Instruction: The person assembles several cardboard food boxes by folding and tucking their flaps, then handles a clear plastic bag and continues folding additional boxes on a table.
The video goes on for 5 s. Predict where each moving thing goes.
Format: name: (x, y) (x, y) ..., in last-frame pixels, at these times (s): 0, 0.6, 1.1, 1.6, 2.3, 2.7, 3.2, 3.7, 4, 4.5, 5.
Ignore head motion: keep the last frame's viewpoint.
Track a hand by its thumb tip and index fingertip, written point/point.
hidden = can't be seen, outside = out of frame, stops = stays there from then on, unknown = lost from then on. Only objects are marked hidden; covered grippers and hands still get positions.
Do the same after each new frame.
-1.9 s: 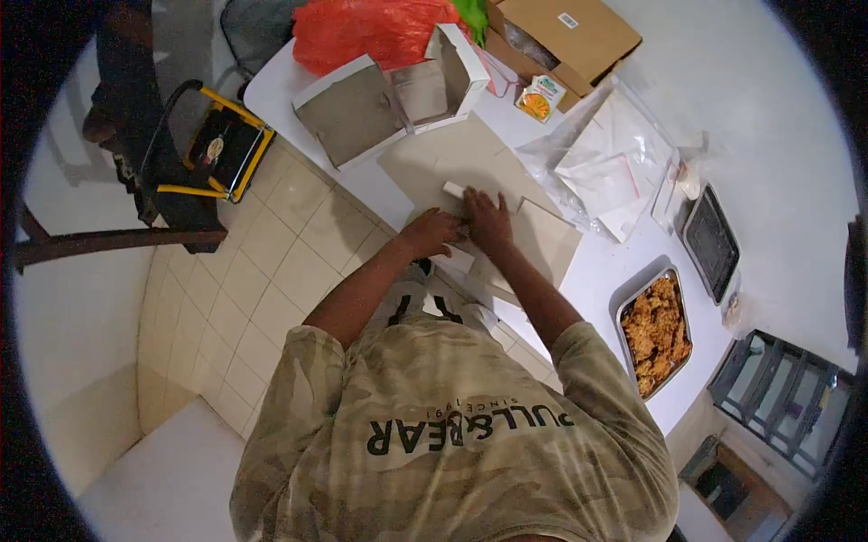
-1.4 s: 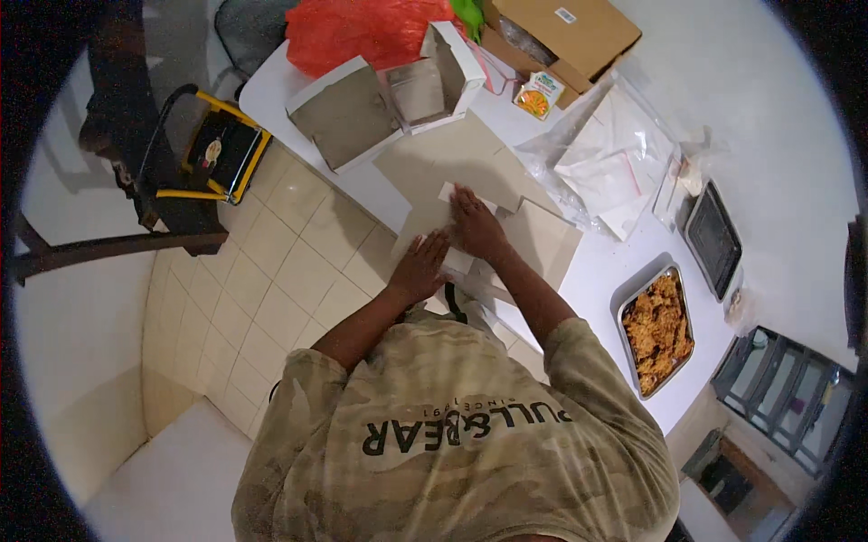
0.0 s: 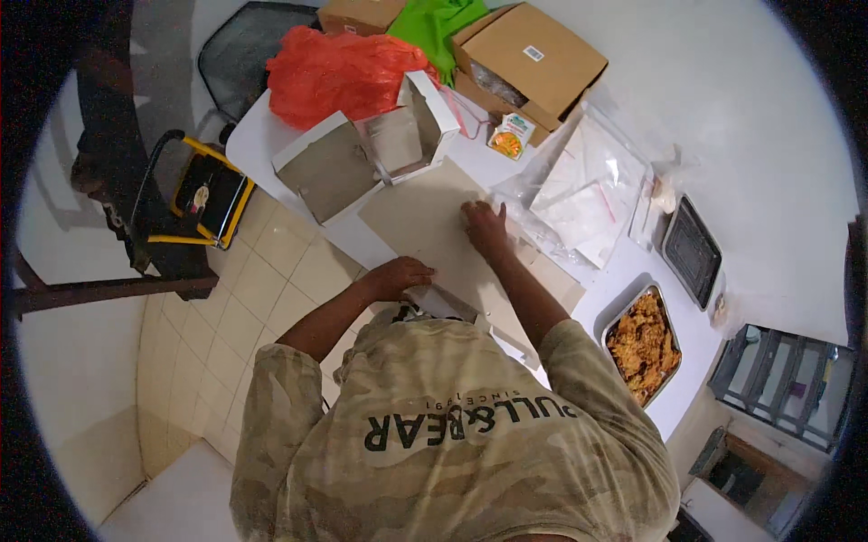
flat cardboard box blank: (486, 275) (496, 291) (501, 285) (496, 278) (493, 282) (506, 300) (514, 318) (506, 319) (500, 306) (496, 279) (498, 294)
left hand: (408, 302)/(431, 282) (418, 305)/(434, 288) (448, 273)/(436, 232) (436, 299)/(432, 285) (441, 290)/(433, 272) (450, 297)/(442, 282) (461, 304)/(456, 275) (441, 298)/(440, 277) (431, 277)/(429, 271) (406, 219)/(445, 228) (452, 268)/(450, 259)
right hand: (466, 232)/(467, 210) (455, 263)/(457, 241) (468, 257)/(466, 238) (481, 220)/(472, 207) (476, 239)/(459, 234) (466, 248)/(458, 247) (469, 296)/(463, 268) (488, 273)/(499, 244) (516, 297)/(540, 263) (525, 254)/(536, 232) (484, 312)/(492, 291)

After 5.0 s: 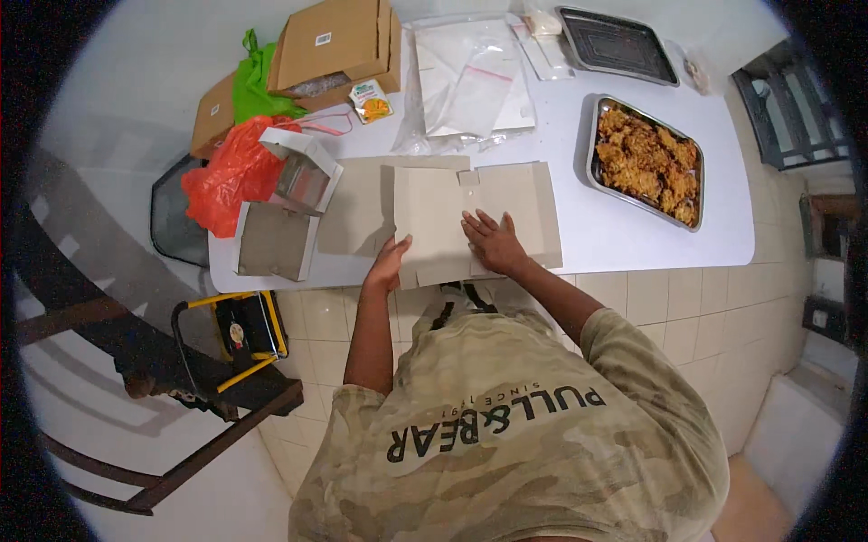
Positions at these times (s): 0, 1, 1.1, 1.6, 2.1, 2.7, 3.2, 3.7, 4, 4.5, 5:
flat cardboard box blank: (469, 222) (479, 209) (473, 214) (490, 224) (487, 230) (484, 226) (460, 223) (463, 216) (459, 214) (467, 213) (449, 211)
left hand: (408, 235)/(409, 229) (443, 254)/(434, 218) (437, 266)/(428, 228) (498, 234)/(473, 206) (488, 249)/(476, 219) (487, 288)/(497, 255) (388, 270)/(375, 271) (467, 232)/(453, 208) (466, 232)/(459, 208) (463, 236)/(456, 210) (456, 247)/(446, 216)
right hand: (474, 246)/(464, 224) (474, 243)/(456, 182) (472, 251)/(450, 190) (492, 250)/(486, 226) (524, 261)/(521, 239) (522, 263)/(519, 235) (519, 259)/(512, 223) (518, 197)/(522, 184) (477, 186)/(477, 178) (505, 179)/(504, 177) (448, 190)/(455, 184)

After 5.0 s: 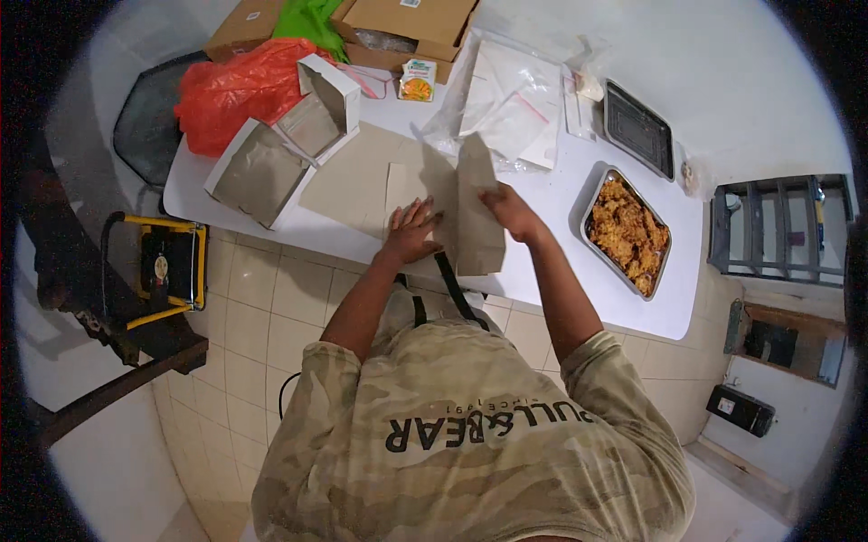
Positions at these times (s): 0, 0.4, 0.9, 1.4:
flat cardboard box blank: (454, 214) (432, 203) (411, 224) (453, 209)
left hand: (440, 250)/(441, 217) (422, 222)/(422, 201) (378, 209)/(388, 209) (442, 196)/(467, 191)
right hand: (475, 195)/(477, 192) (454, 184)/(444, 188) (420, 226)/(433, 198) (515, 220)/(487, 206)

